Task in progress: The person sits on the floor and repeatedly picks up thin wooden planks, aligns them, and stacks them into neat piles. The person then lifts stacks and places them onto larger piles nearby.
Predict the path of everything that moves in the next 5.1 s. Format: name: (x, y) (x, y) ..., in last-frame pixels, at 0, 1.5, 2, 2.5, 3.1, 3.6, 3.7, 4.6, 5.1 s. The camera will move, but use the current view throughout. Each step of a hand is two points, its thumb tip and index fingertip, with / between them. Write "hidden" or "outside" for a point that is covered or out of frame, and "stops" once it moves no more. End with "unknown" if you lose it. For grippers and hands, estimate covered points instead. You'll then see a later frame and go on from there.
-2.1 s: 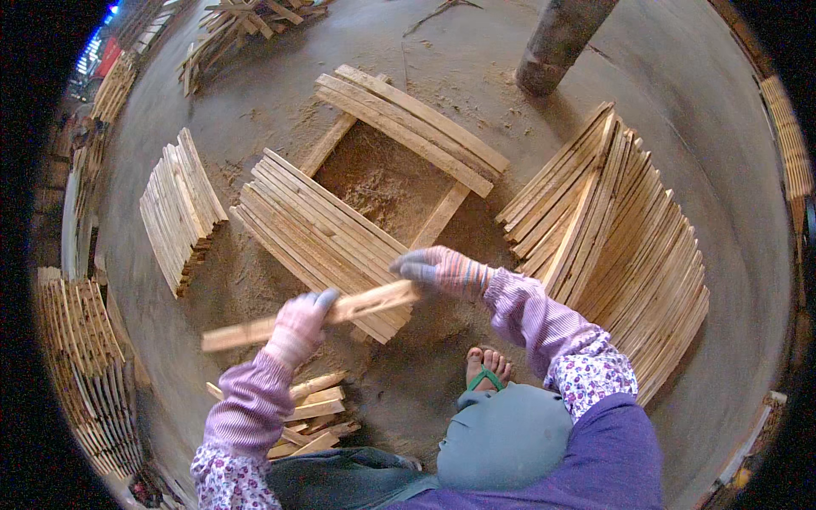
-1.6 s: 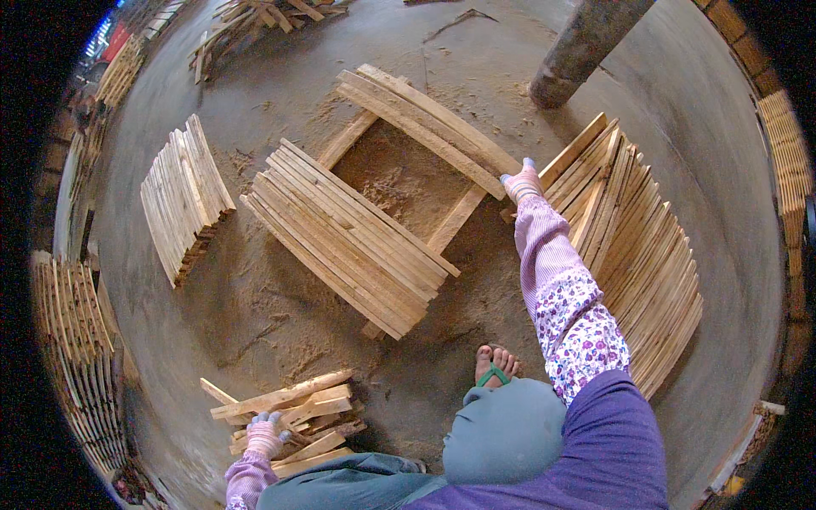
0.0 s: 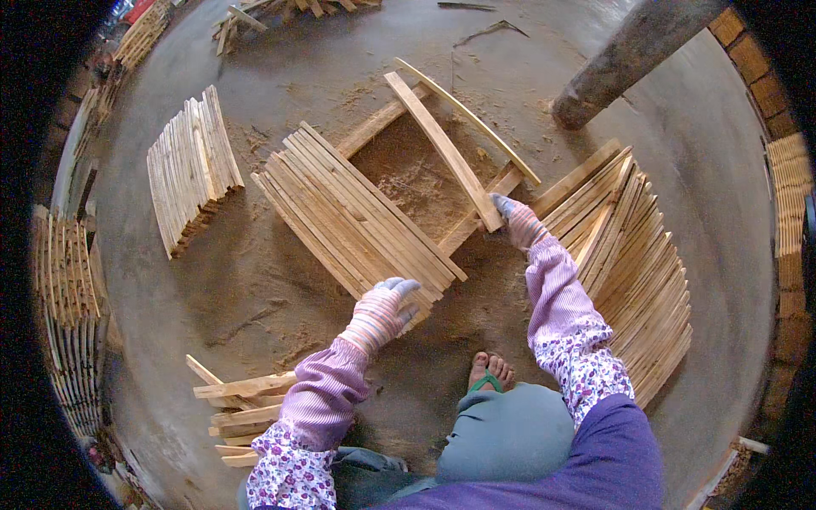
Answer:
thin wooden plank: (472, 117) (444, 134) hidden hidden hidden hidden hidden hidden hidden
bundle of aligned wooden planks: (357, 222) (357, 222) (354, 228) (343, 220) (226, 232) (176, 184) (188, 170) (194, 176) (194, 176)
thin wooden plank: (369, 134) (369, 134) (369, 134) (369, 134) (369, 134) (369, 134) (369, 134) (369, 134) (373, 153)
thin wooden plank: (464, 222) (464, 222) (464, 222) (464, 222) (464, 222) (464, 222) (464, 222) (464, 222) (456, 248)
thin wooden plank: (469, 229) (469, 229) (469, 229) (469, 229) (469, 229) (469, 229) (469, 229) (469, 229) (473, 252)
left hand: (415, 309)/(415, 286) (424, 271)/(425, 229) (372, 275)/(335, 280) (348, 263)/(303, 262) (227, 281)/(208, 273) (167, 209)/(161, 217) (182, 195)/(172, 202) (176, 204)/(154, 194) (312, 217)/(311, 187)
right hand: (485, 204)/(478, 197) (480, 190)/(473, 181) (419, 239)/(425, 202) (389, 241)/(385, 202) (251, 270)/(255, 216) (186, 203)/(205, 166) (207, 197)/(223, 161) (315, 252)/(336, 213) (411, 291)/(457, 288)

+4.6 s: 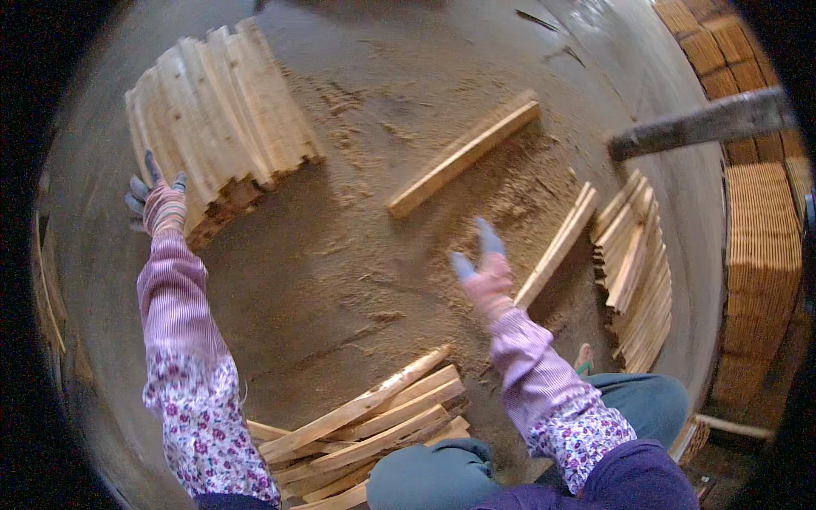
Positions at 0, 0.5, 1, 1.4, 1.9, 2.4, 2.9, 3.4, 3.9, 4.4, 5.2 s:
thin wooden plank: (462, 144) (462, 144) (481, 194) (466, 216) (469, 237) (466, 243) (475, 253) (411, 342) (340, 411) (340, 424) hidden
thin wooden plank: (465, 158) (494, 153) (507, 212) (489, 223) (496, 218) (502, 221) stops
thin wooden plank: (551, 245) (539, 252) (523, 216) (525, 234) stops
thin wooden plank: (558, 251) (545, 255) (522, 215) (533, 230) (533, 235) (533, 235) (533, 235) (533, 235) (519, 223) (309, 361) (283, 370)
left hand: (182, 171)/(148, 152) (393, 208)/(396, 172) (441, 284)/(439, 271) (431, 292)/(433, 279) (447, 314)/(438, 283) (447, 306)/(445, 288) (452, 291)/(455, 281) (381, 341)/(400, 314) (321, 406)/(297, 389) (301, 439)/(292, 439) (430, 332)/(420, 315)
right hand: (452, 258)/(482, 217) (497, 292)/(532, 288) (498, 272)/(513, 259) (529, 259)/(520, 258) (474, 281)/(467, 271) (465, 319)/(449, 305) (477, 332)/(457, 314) (477, 366)/(456, 352) (517, 296)/(533, 281) (435, 356)/(423, 340) (503, 274)/(491, 261)

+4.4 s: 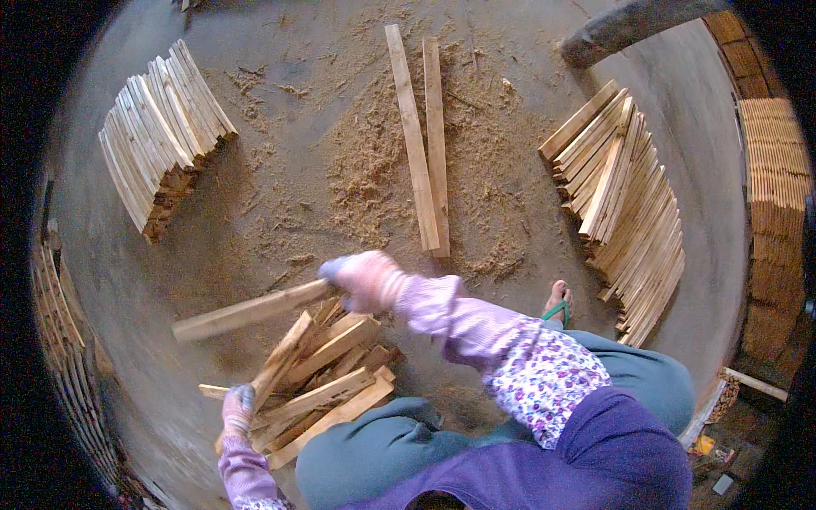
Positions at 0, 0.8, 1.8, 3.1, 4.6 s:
thin wooden plank: (412, 136) (416, 140) (347, 127) (334, 315) hidden
thin wooden plank: (436, 144) (436, 144) (388, 138) (334, 137) (275, 315)
thin wooden plank: (255, 310) (259, 328) stops
left hand: (254, 388)/(251, 390) (333, 268)/(328, 251) (372, 231)/(353, 212) (355, 271)/(339, 231) (240, 241)/(202, 217)
right hand: (349, 297)/(335, 280) (430, 202)/(420, 190) (392, 230)/(385, 200) (335, 230)/(349, 202) (290, 135)/(303, 122)

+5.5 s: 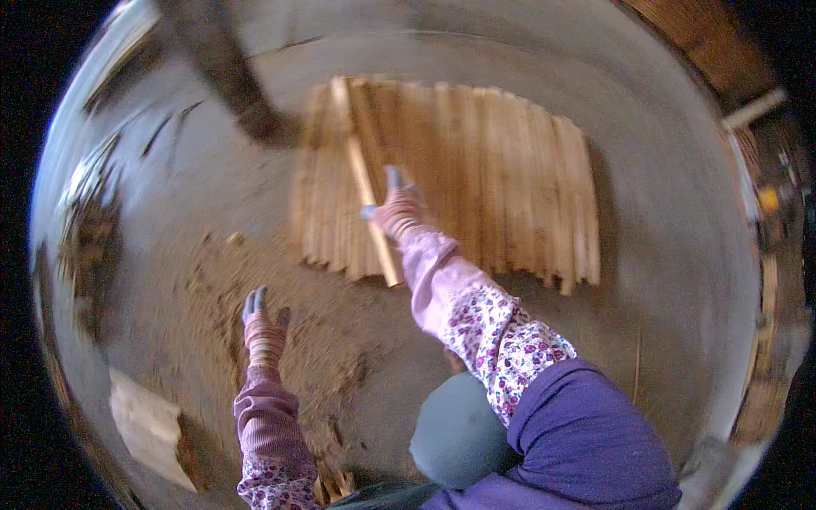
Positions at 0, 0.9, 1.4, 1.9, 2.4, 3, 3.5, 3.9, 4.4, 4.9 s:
pale wooden plank: (363, 181) (612, 212) hidden hidden hidden hidden hidden hidden hidden hidden
bunch of uneven wooden planks: (331, 482) (331, 482) (331, 482) outside (357, 506) (368, 504) (361, 499) outside hidden hidden
left hand: (278, 318)/(256, 292) (288, 235)/(279, 230) (307, 307)/(279, 280) outside outside/(382, 506) outside/(380, 506) outside/(381, 498) unknown
right hand: (362, 216)/(391, 169) (607, 232)/(614, 227) (348, 193)/(332, 173) (304, 505)/(279, 492) outside/(308, 491) outside/(351, 506) outside/(344, 504) outside unknown

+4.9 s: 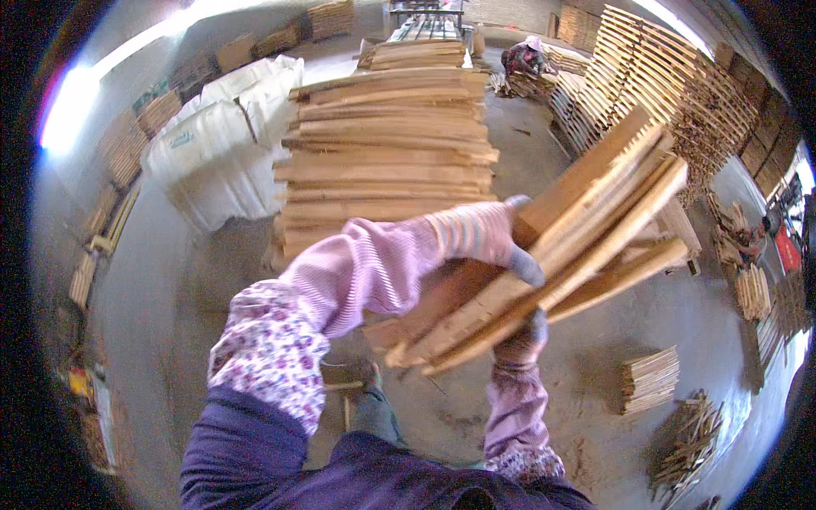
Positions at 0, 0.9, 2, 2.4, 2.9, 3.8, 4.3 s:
thin wooden plank: (569, 345) (569, 345) (569, 345) (569, 345) (492, 348) (525, 386) (528, 390)
bunch of uneven wooden planks: (548, 255) (433, 170) (446, 200) stops
left hand: (525, 279)/(531, 216) (380, 166)/(411, 124) (394, 247)/(398, 206) (369, 226)/(367, 183) (371, 212)/(367, 172) (379, 223)/(373, 186) (397, 247)/(398, 209)
right hand: (530, 308)/(515, 292) (414, 178)/(404, 188) (528, 437)/(530, 437) (497, 432)/(500, 429) (492, 389)/(498, 388) (497, 423)/(503, 417) (504, 431)/(511, 427)

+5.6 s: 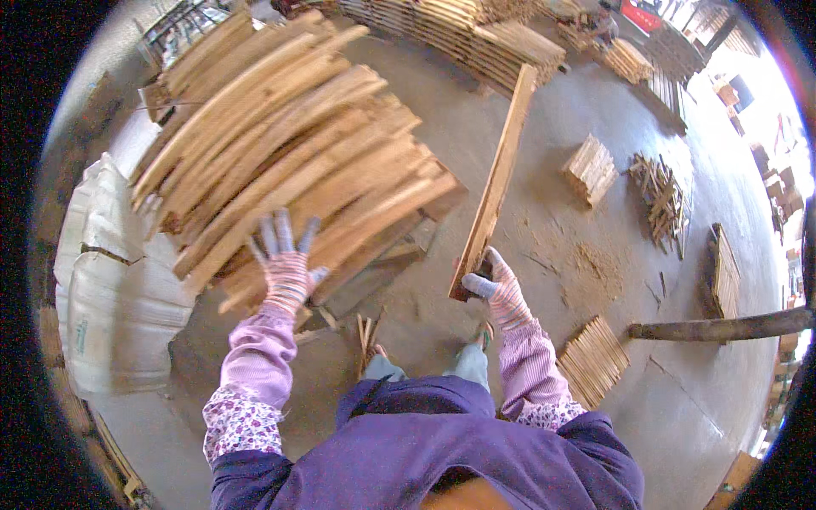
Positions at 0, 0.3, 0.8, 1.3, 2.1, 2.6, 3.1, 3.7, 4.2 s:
thin wooden plank: (498, 178) (399, 160) (212, 178) (212, 178) (212, 178) hidden hidden hidden hidden
left hand: (322, 271)/(310, 216) (321, 276)/(327, 241) (322, 274)/(320, 254) (311, 285)/(318, 269) (350, 330)/(366, 298) (415, 399)/(439, 385) (560, 429)/(566, 423) (543, 389)/(544, 386) (522, 388)/(537, 383)
right hand: (467, 271)/(468, 245) (376, 255)/(388, 222) (260, 255)/(271, 249) (363, 246)/(382, 243) (399, 301)/(407, 294) (487, 440)/(484, 442) (522, 475)/(516, 476) (531, 421)/(521, 431) (520, 407)/(511, 425)

